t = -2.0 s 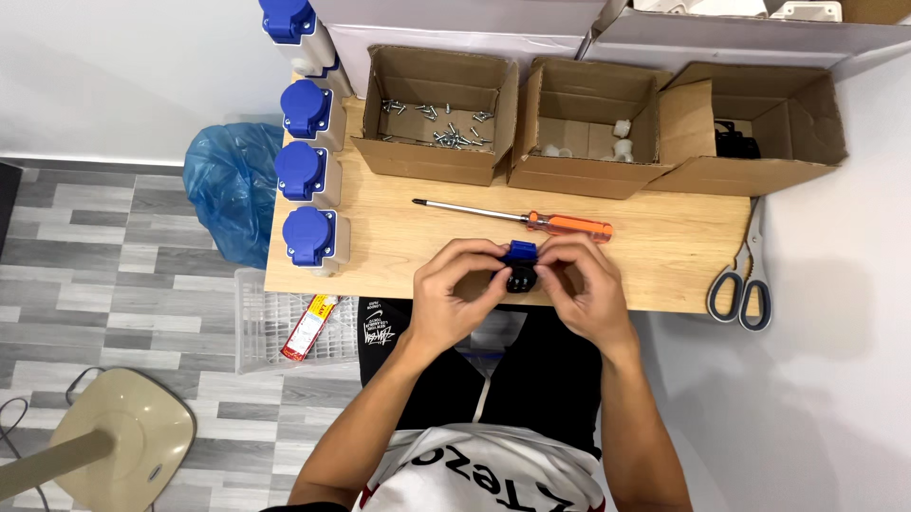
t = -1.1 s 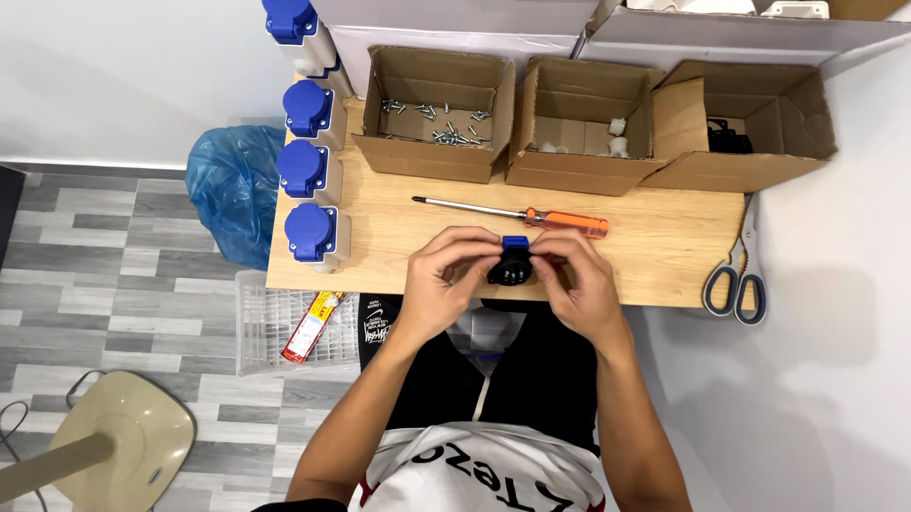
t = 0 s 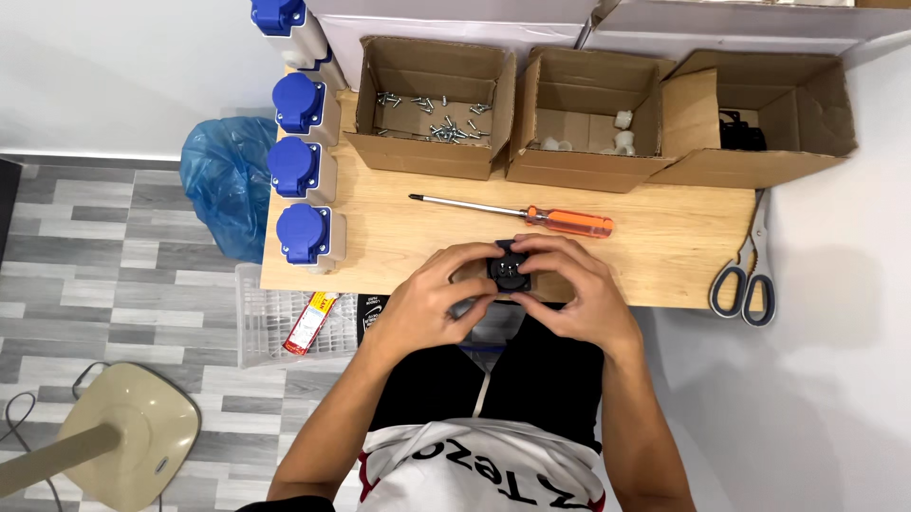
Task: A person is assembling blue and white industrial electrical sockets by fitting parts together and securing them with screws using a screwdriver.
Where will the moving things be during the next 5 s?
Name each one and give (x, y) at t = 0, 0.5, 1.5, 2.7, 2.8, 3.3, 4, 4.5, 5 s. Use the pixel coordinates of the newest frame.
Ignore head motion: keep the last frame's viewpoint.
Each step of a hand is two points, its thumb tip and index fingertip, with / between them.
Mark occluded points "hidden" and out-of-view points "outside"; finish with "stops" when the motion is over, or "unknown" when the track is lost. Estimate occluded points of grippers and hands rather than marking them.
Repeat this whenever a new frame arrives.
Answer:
left hand: (491, 295)/(497, 292) (496, 296)/(500, 291) (501, 297)/(507, 271) (495, 302)/(497, 244) (491, 301)/(497, 244) (488, 295)/(497, 246) (488, 295)/(501, 250) (492, 296)/(506, 259) (494, 286)/(496, 251)
right hand: (510, 295)/(515, 270) (511, 295)/(519, 288) (514, 295)/(527, 298) (516, 255)/(511, 249) (511, 255)/(509, 249) (507, 254)/(509, 249) (508, 251)/(508, 247) (527, 246)/(522, 237) (623, 153)/(630, 141)

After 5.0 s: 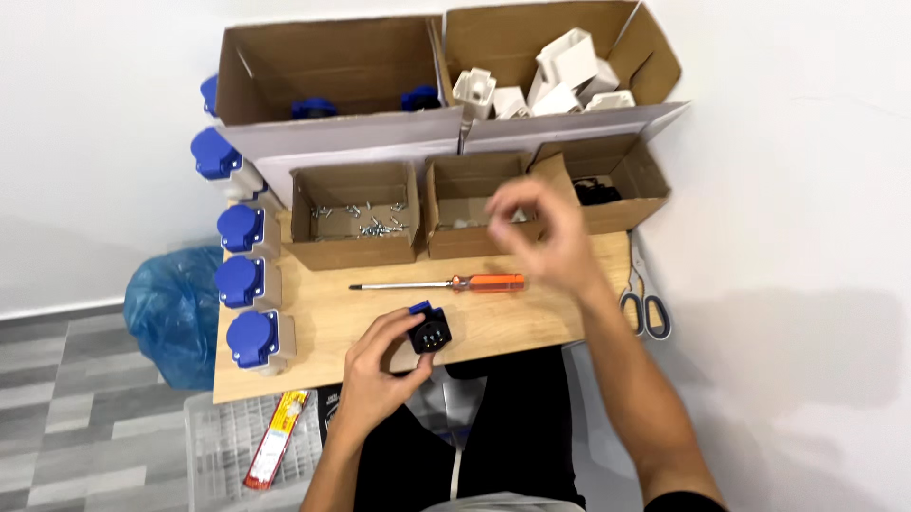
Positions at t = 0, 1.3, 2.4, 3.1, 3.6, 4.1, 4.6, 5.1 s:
blue socket cover with black insert: (428, 329) (361, 328) (357, 319) (373, 325) (416, 329) (423, 333) (417, 330) (416, 331)
white socket housing: (567, 58) (454, 288) (419, 333) (420, 329) (433, 334) (426, 342) (419, 340) (417, 343)
left hand: (428, 349)/(422, 317) (380, 343)/(357, 294) (348, 336)/(327, 296) (403, 339)/(366, 329) (428, 344)/(435, 333) (425, 349)/(432, 303) (421, 355)/(411, 306) (422, 350)/(414, 318)
right hand: (495, 223)/(495, 214) (463, 309)/(484, 298) (420, 370)/(425, 294) (417, 369)/(426, 293) (424, 362)/(428, 290) (426, 360)/(428, 292) (421, 364)/(419, 291) (420, 364)/(417, 293)

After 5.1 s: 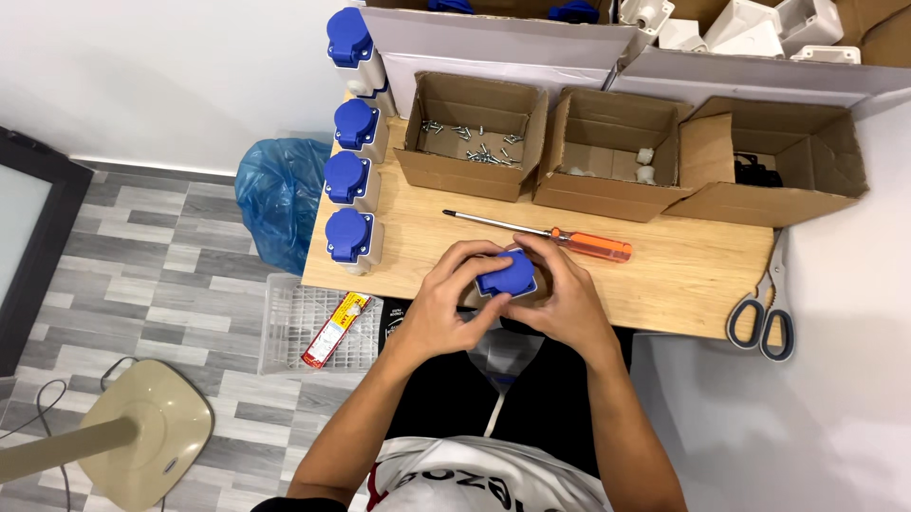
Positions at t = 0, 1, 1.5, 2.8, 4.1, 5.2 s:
blue socket cover with black insert: (505, 274) (508, 276) (508, 274) (487, 268) (487, 261) (478, 255)
white socket housing: (508, 287) (508, 288) (506, 286) (486, 281) (484, 274) (476, 270)
small silver screw: hidden hidden hidden hidden (516, 258) (500, 268)
left hand: (509, 296)/(510, 261) (504, 307)/(515, 265) (504, 305)/(512, 266) (477, 285)/(499, 265) (504, 291)/(500, 256) (484, 284)/(487, 256)
right hand: (497, 308)/(515, 236) (496, 302)/(502, 266) (502, 297)/(506, 268) (490, 137)/(488, 143) (513, 264)/(514, 252) (571, 260)/(572, 236)

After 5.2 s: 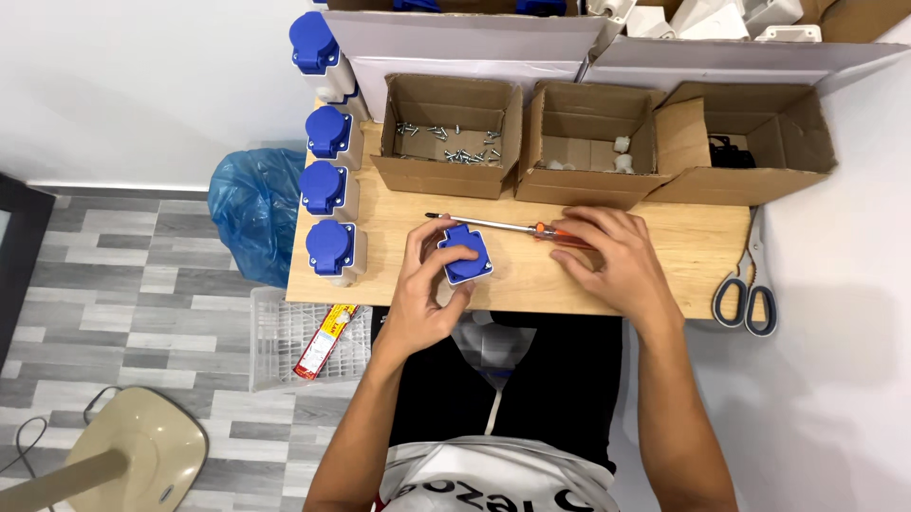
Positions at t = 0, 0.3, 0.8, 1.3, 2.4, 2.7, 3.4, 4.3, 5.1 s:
orange-handled screwdriver: (537, 230) (552, 231) (622, 238) (611, 242) (568, 235) (522, 240) (500, 246) stops
small silver screw: (488, 266) (486, 270) (479, 277) (480, 278) (468, 284) (456, 288) (453, 290) (444, 293) (446, 295)
right hand: (558, 252)/(557, 228) (572, 251)/(577, 228) (694, 236)/(768, 183) (683, 227)/(746, 170) (606, 228)/(666, 138) (552, 232)/(578, 171) (502, 244)/(534, 162) (504, 226)/(514, 161) (474, 225)/(533, 165)

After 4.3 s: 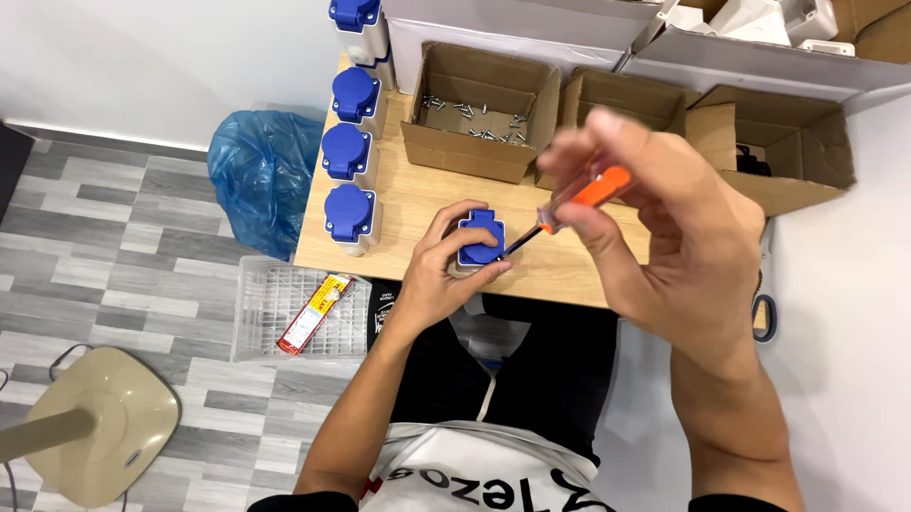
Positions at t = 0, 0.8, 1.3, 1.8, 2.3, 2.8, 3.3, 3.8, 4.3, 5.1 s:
right hand: (568, 196)/(602, 124) (530, 194)/(614, 133) (542, 182)/(637, 122) (535, 193)/(642, 127) (529, 217)/(627, 153) (543, 179)/(588, 139) (546, 157)/(597, 110) (529, 168)/(599, 118) (561, 162)/(598, 140) (559, 195)/(579, 108)

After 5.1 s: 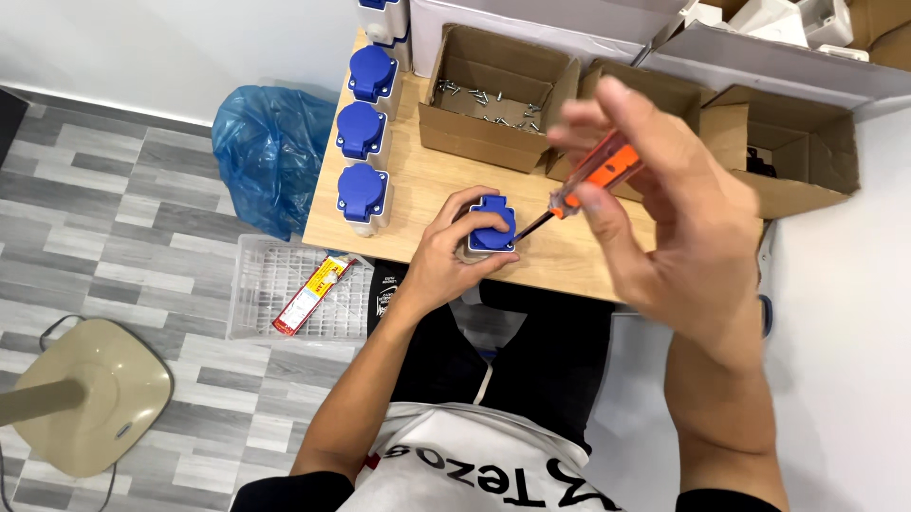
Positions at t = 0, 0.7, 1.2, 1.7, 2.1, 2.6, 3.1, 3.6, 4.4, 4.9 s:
blue socket cover with black insert: (491, 225) (483, 227) (485, 224) (492, 219) (502, 229) (502, 236) (503, 219) (519, 216) stops
white socket housing: (485, 243) (479, 242) (482, 238) (489, 232) (496, 239) (498, 246) (500, 230) (519, 225) stops
orange-handled screwdriver: (564, 203) (574, 225) (606, 243) (577, 249) (603, 244) (611, 237) (707, 205) (705, 267) (677, 266) (682, 265)
small silver screw: (511, 243) (491, 243) (505, 246) (511, 239) (541, 228) (561, 221) (522, 239) (537, 237) stops
left hand: (515, 258)/(507, 229) (509, 260)/(498, 237) (508, 254)/(502, 234) (518, 250)/(506, 228) (527, 258)/(515, 233) (524, 256)/(515, 228) (529, 247)/(507, 214) (538, 135)/(531, 119) (485, 107)/(501, 107) (555, 107)/(554, 101)
right hand: (583, 179)/(613, 90) (579, 241)/(659, 150) (632, 271)/(627, 215) (588, 238)/(656, 256) (613, 247)/(685, 271) (575, 182)/(589, 235) (754, 162)/(732, 171) (728, 241)/(694, 262) (693, 237)/(667, 259) (695, 237)/(671, 264)

